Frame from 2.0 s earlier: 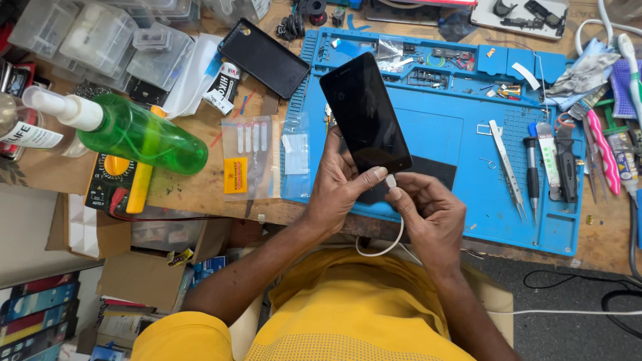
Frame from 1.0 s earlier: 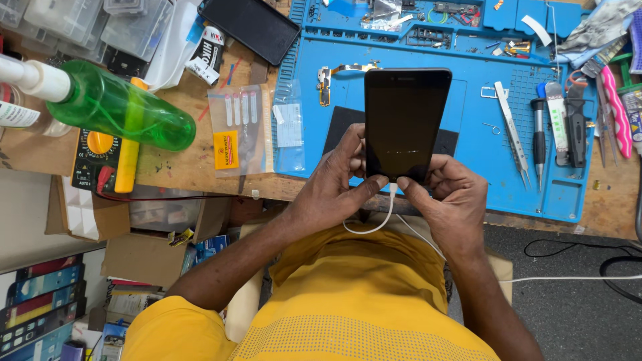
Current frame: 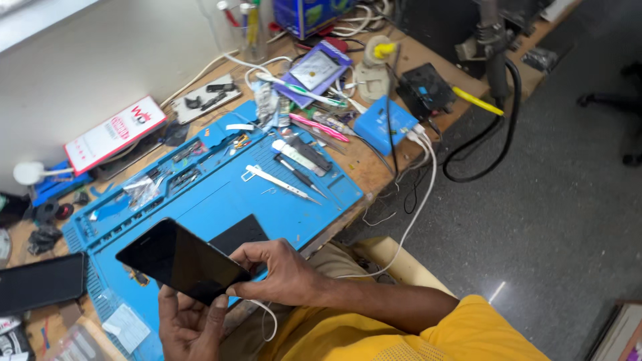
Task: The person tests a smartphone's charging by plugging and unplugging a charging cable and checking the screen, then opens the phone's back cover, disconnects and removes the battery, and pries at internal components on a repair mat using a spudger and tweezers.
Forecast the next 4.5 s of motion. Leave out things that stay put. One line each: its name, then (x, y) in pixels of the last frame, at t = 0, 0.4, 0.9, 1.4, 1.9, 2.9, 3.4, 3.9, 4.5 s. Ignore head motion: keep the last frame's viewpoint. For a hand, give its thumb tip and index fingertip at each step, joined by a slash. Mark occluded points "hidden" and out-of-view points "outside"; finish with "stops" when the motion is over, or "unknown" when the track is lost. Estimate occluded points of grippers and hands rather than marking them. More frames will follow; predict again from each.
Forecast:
black smartphone: (184, 261) (220, 263) (279, 278) (362, 352) (355, 355) (336, 287) (344, 321) (361, 352) (357, 352)
white charging cable: (275, 323) (318, 320) (360, 325) outside outside (389, 336) (389, 338) outside (397, 360)
left hand: (222, 297)/(184, 266) (256, 299)/(198, 271) (298, 324)/(251, 295) outside/(340, 325) outside/(360, 335) outside/(323, 285) outside/(343, 297) outside/(380, 343) outside/(374, 339)
right hand: (235, 292)/(228, 274) (277, 291)/(268, 272) (331, 302)/(320, 281) (376, 332)/(373, 318) (374, 338)/(363, 321) (367, 310)/(356, 296) (366, 321)/(356, 306) (381, 343)/(370, 326) (378, 343)/(366, 324)

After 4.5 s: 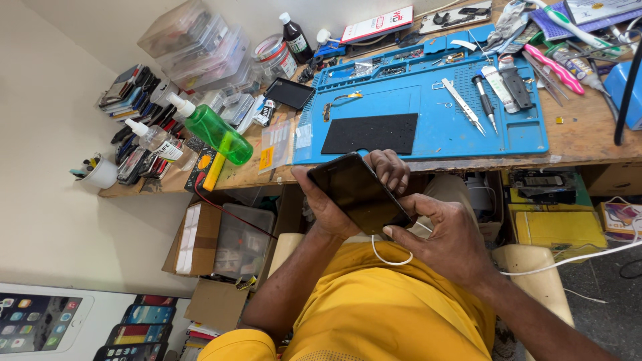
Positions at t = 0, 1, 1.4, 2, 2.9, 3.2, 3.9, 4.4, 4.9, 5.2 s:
black smartphone: (359, 196) (371, 143) (376, 127) (379, 126) (377, 129) (385, 110) (403, 77) (378, 95) (367, 104) (360, 111)
white charging cable: (393, 264) (432, 216) (465, 192) (472, 188) (473, 190) (474, 190) (399, 199) (399, 199) (394, 202) (393, 203)
left hand: (283, 172)/(375, 184) (339, 150)/(334, 125) (355, 113)/(360, 111) (362, 116)/(365, 114) (361, 116)/(365, 115) (340, 32)/(348, 20) (392, 134)/(392, 119) (382, 145)/(384, 133) (374, 153)/(372, 146) (369, 159)/(366, 150)
right hand: (388, 232)/(393, 213) (422, 158)/(415, 145) (415, 130)/(406, 115) (420, 130)/(408, 114) (421, 130)/(409, 115) (424, 121)/(419, 102) (404, 132)/(410, 112) (390, 146)/(397, 129) (381, 155)/(388, 140) (375, 160)/(382, 142)

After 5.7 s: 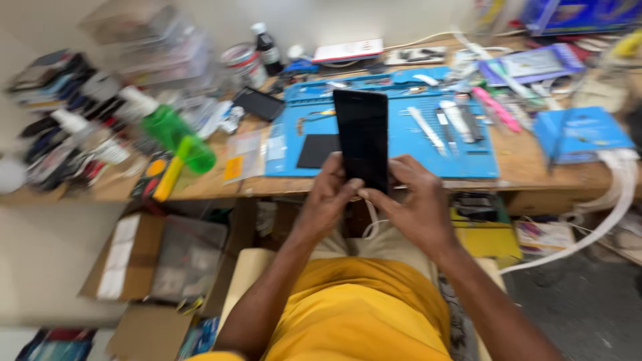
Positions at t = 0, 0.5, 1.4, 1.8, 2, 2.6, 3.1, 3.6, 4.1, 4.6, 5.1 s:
black smartphone: (363, 140) (295, 153) (290, 160) (283, 161) (283, 168) (277, 172) (344, 192) (349, 187) (353, 185) (358, 182) (350, 188)
white charging cable: (374, 223) (347, 262) (348, 262) (346, 254) (353, 261) (347, 255) (358, 270) (358, 261) (357, 262) (358, 261) (377, 228)
left hand: (357, 183)/(357, 158) (305, 203)/(329, 169) (308, 203)/(328, 175) (306, 197)/(320, 177) (308, 202)/(318, 180) (304, 202)/(317, 186) (345, 222)/(329, 169) (352, 221)/(333, 169) (353, 219)/(333, 170) (357, 218)/(334, 167) (346, 224)/(328, 174)
right hand: (365, 194)/(374, 161) (334, 236)/(335, 211) (332, 235)/(329, 212) (336, 232)/(334, 206) (334, 234)/(334, 212) (341, 230)/(339, 213) (364, 196)/(358, 186) (369, 187)/(365, 181) (375, 184)/(371, 178) (383, 178)/(380, 174) (377, 178)/(371, 174)

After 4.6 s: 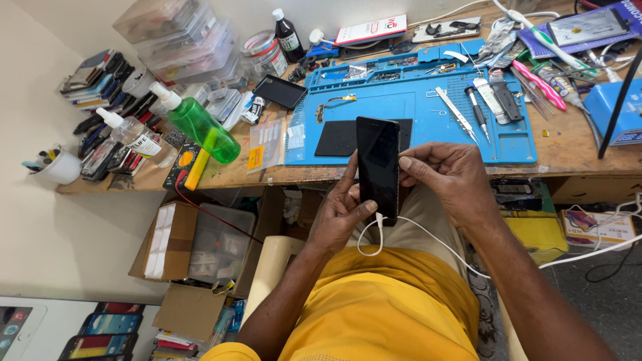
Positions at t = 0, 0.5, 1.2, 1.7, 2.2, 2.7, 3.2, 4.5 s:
black smartphone: (378, 168) (370, 175) (372, 170) (382, 155) (373, 129) (375, 126) (391, 98) (403, 105)
white charging cable: (378, 251) (399, 217) (401, 216) (375, 224) (378, 218) (385, 222) (386, 213) (392, 215)
left hand: (377, 206)/(353, 153) (366, 212)/(347, 161) (370, 206)/(350, 152) (376, 201)/(352, 146) (375, 171)/(353, 137) (381, 171)/(359, 135) (393, 143)/(374, 105) (402, 153)/(384, 107)
right hand: (404, 163)/(402, 159) (398, 163)/(392, 160) (401, 161)/(393, 160) (412, 153)/(407, 148) (384, 176)/(386, 156) (390, 173)/(390, 152) (420, 140)/(423, 122) (443, 76)/(456, 46)

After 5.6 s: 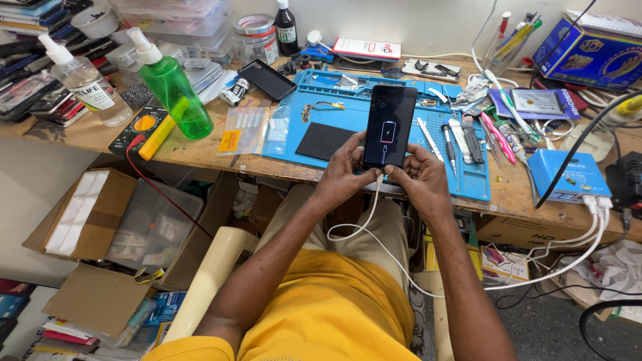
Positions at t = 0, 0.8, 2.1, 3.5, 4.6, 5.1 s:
black smartphone: (388, 127) (389, 129) (389, 128) (390, 127) (356, 109) (335, 124)
white charging cable: (363, 227) (362, 229) (365, 226) (365, 226) (378, 228) (368, 231)
left hand: (381, 172)/(372, 129) (382, 174)/(372, 130) (382, 171)/(372, 128) (383, 169)/(376, 128) (363, 159)/(348, 122) (357, 160)/(333, 134)
right hand: (386, 170)/(394, 143) (387, 171)/(394, 145) (388, 168)/(395, 144) (388, 168)/(396, 145) (379, 176)/(381, 161) (366, 174)/(372, 159)

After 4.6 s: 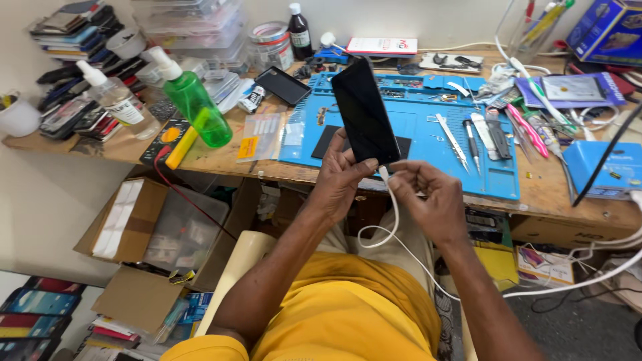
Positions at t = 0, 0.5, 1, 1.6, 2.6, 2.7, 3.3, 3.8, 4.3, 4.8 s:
black smartphone: (365, 112) (344, 128) (341, 131) (344, 142) (341, 135) (342, 135) (335, 136) (340, 144) stops
white charging cable: (392, 234) (382, 237) (393, 239) (376, 225) (375, 230) (375, 229) (375, 233) (381, 224) (380, 223) (377, 229)
left hand: (374, 163)/(359, 125) (368, 164)/(344, 139) (365, 166)/(346, 140) (366, 169)/(350, 149) (364, 169)/(349, 143) (365, 168)/(350, 143) (362, 168)/(345, 143) (361, 171)/(352, 157) (364, 174)/(353, 155) (361, 171)/(349, 151)
right hand: (391, 180)/(394, 164) (377, 178)/(383, 163) (376, 180)/(382, 164) (376, 178)/(379, 165) (377, 179)/(381, 167) (377, 179)/(381, 168) (371, 180)/(377, 164) stops

